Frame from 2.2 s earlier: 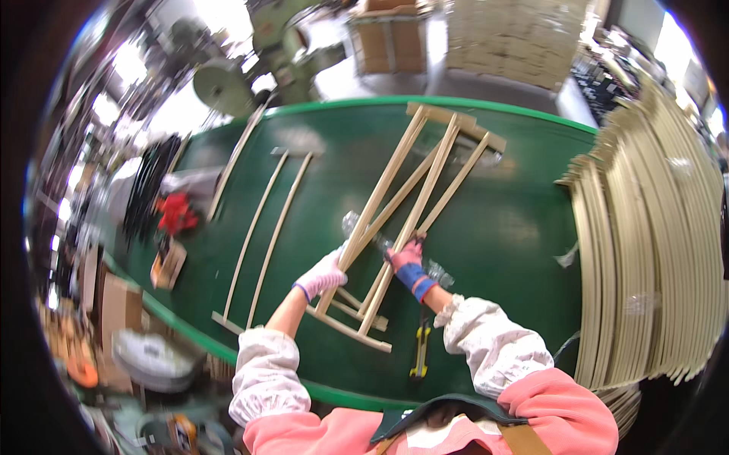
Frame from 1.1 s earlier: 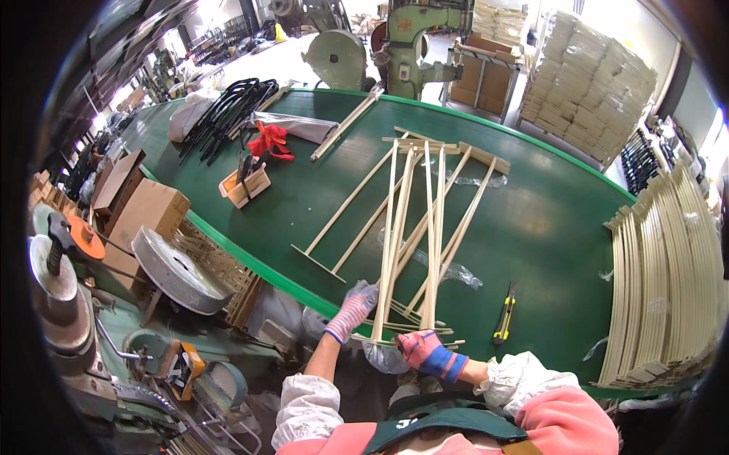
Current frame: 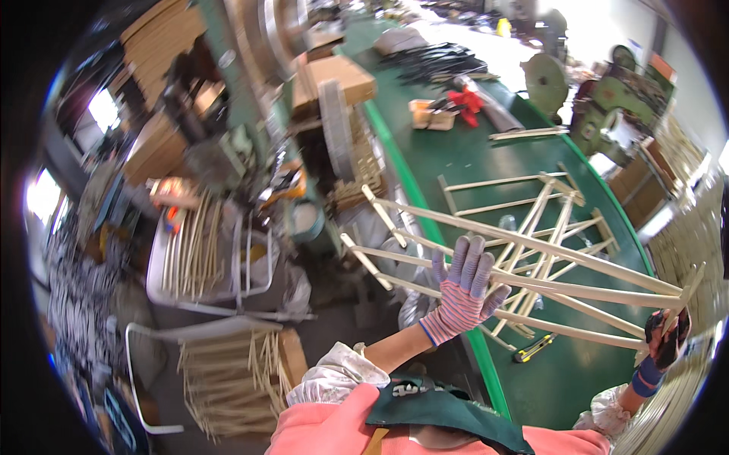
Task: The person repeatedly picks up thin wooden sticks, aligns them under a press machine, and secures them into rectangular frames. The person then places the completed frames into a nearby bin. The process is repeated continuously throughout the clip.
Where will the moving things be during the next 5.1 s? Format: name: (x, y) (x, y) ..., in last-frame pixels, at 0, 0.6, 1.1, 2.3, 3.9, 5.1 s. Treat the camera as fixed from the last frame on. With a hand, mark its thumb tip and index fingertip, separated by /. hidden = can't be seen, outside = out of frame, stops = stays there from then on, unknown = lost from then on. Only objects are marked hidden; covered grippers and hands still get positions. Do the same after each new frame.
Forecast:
wooden two-rail frame: (513, 293) (318, 274) (258, 299) (270, 290) (282, 286) (254, 283)
wooden two-rail frame: (530, 267) (331, 264) (314, 259) (295, 269) (297, 281) (295, 250)
left hand: (508, 289)/(487, 251) (308, 258)/(314, 258) (242, 261)/(248, 270) (276, 250)/(278, 254) (272, 264)/(274, 264) (262, 244)/(267, 250)
right hand: (674, 327)/(671, 306) (324, 261)/(323, 261) (306, 256)/(307, 263) (303, 282)/(290, 278) (281, 290)/(288, 277) (298, 248)/(298, 252)

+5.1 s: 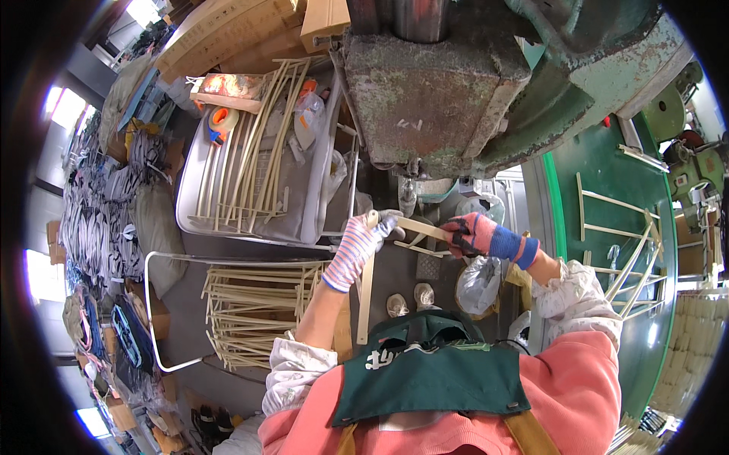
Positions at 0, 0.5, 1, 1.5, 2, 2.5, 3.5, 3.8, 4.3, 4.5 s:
wooden two-rail frame: (369, 273) (348, 291) (309, 299) (321, 337) (396, 294) (418, 270) (405, 295) (401, 293) (355, 273) (308, 293)
wooden two-rail frame: (439, 235) (415, 299) (350, 326) (517, 271) (449, 243) (447, 233) (426, 247) (426, 243) stops
left hand: (392, 218)/(394, 225) (330, 258)/(338, 261) (184, 298)/(209, 313) (316, 266)/(330, 264) (399, 209)/(406, 212) (415, 195)/(412, 205) (398, 248)/(401, 244) (392, 249)/(397, 237) (331, 212)/(345, 218) (234, 245)/(249, 227)
right hand: (446, 237)/(437, 235) (461, 234)/(453, 233) (433, 264)/(431, 257) (657, 231)/(657, 224) (470, 253)/(466, 254) (455, 248)/(450, 250) (432, 185)/(423, 183) (410, 189)/(402, 182) (448, 235)/(435, 226) (423, 324)/(409, 320)

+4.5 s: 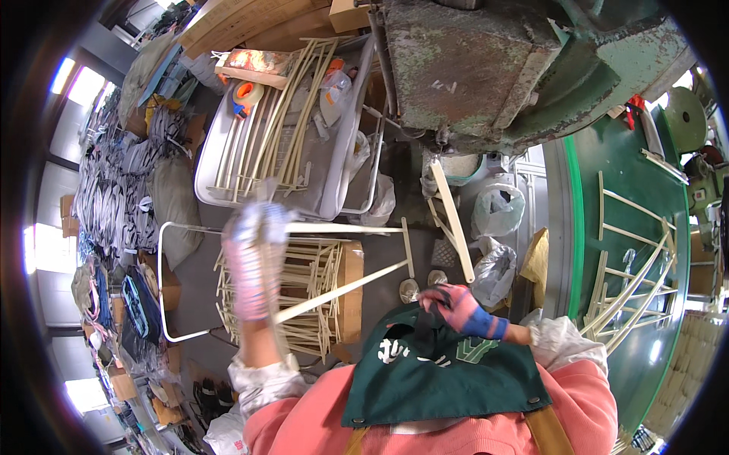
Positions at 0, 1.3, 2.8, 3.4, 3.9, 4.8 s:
wooden two-rail frame: (325, 262) (399, 262) (403, 201) (393, 204) (391, 195) (364, 279)
wooden two-rail frame: (451, 222) (460, 218) (461, 206) (463, 210) (464, 205) (396, 290)
left hand: (253, 207)/(270, 191) (406, 239)/(411, 246) (408, 191)/(407, 198) (391, 196)/(385, 210) (392, 189)/(385, 192) (249, 296)/(251, 294)
right hand: (436, 307)/(423, 302) (456, 210)/(453, 180) (466, 197)/(455, 172) (481, 210)/(473, 217) (477, 206)/(472, 217) (556, 243)/(542, 234)

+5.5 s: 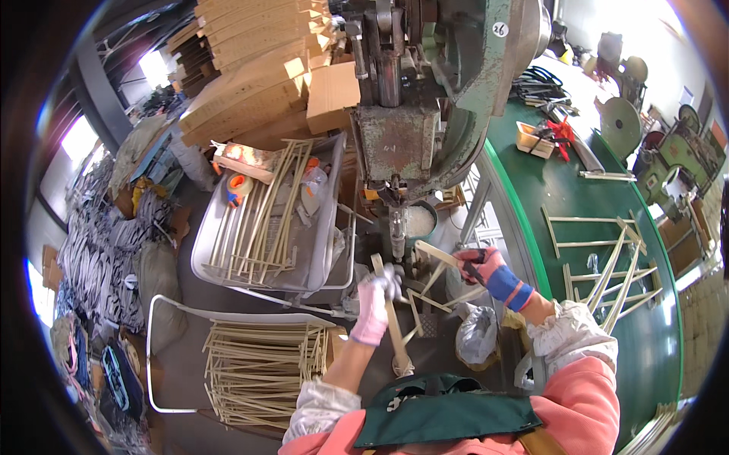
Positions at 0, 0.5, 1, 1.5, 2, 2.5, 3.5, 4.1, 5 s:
wooden two-rail frame: (393, 313) (401, 270) (396, 280) (400, 279) (400, 275) (398, 274) (380, 265) (374, 262) (401, 290)
wooden two-rail frame: (447, 273) (428, 254) (423, 266) (429, 265) (431, 275) (432, 279) (432, 270) (428, 270) (445, 271)
left hand: (398, 271)/(406, 277) (406, 224)/(401, 236) (405, 242)/(410, 247) (398, 246)/(401, 237) (397, 241)/(395, 229) (396, 239)/(398, 227) (393, 226)/(398, 234) (393, 226)/(394, 238) (418, 252)/(420, 251)
right hand: (455, 266)/(448, 262) (432, 249)/(425, 244) (420, 242)/(422, 243) (433, 236)/(428, 237) (406, 240)/(401, 233) (408, 245)/(409, 237) (405, 235)/(399, 249) (402, 232)/(395, 242) (413, 231)/(416, 235)

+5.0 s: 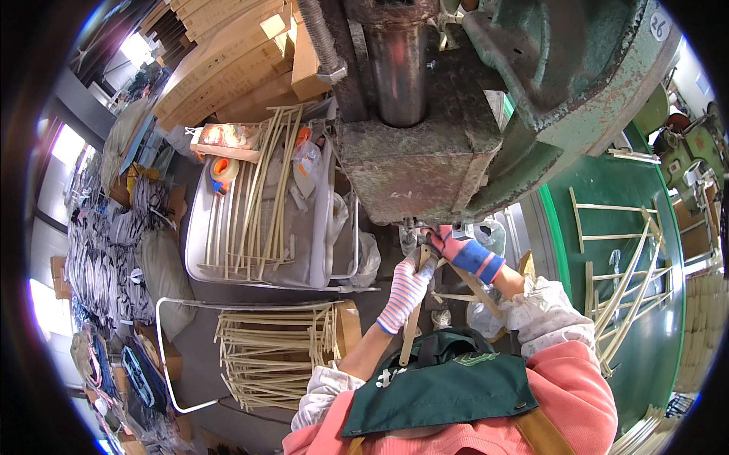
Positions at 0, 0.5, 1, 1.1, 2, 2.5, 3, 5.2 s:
wooden two-rail frame: (413, 307) (418, 315) (401, 308) (415, 317) (284, 338) (368, 421) (412, 389) (403, 367)
wooden two-rail frame: (465, 282) (457, 285) (444, 313) (443, 323) (324, 421) (398, 427) (460, 361) (453, 350)
left hand: (434, 263)/(436, 259) (432, 274)/(431, 265) (408, 321)/(398, 289) (413, 340)/(410, 313) outside/(176, 448) outside (389, 407)/(387, 415) (410, 382)/(404, 388)
right hand: (428, 234)/(431, 235) (443, 254)/(434, 235) (478, 317)/(454, 311) (471, 323)/(447, 316) (460, 309)/(450, 317) (492, 418)/(497, 410) (491, 347)/(487, 338) (496, 346)/(494, 348)

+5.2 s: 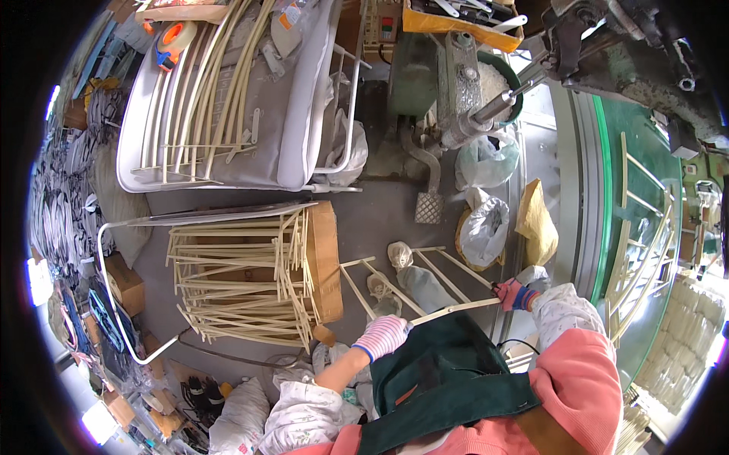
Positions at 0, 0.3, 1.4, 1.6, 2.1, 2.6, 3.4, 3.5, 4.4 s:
wooden two-rail frame: (393, 298) (393, 291) (571, 297) (440, 292) (329, 333) (475, 245) (492, 213) (496, 217) (470, 212)
wooden two-rail frame: (456, 282) (451, 282) (533, 362) (430, 365) (483, 329) (552, 196) (536, 198) (540, 196) (520, 205)
left hand: (411, 327)/(400, 332) (404, 319)/(392, 326) (335, 274)/(338, 275) (138, 345)/(159, 326) (463, 338)/(465, 296) (474, 151)/(486, 158) (497, 134)/(504, 141) (495, 141)/(502, 147) (485, 148)/(471, 116)
right hand: (497, 282)/(494, 284) (494, 297)/(491, 289) (679, 356)/(676, 347) (605, 324)/(595, 323) (512, 348)/(509, 300) (564, 199)/(530, 153) (495, 121)/(489, 118) (475, 112)/(472, 110) (486, 111)/(483, 112)

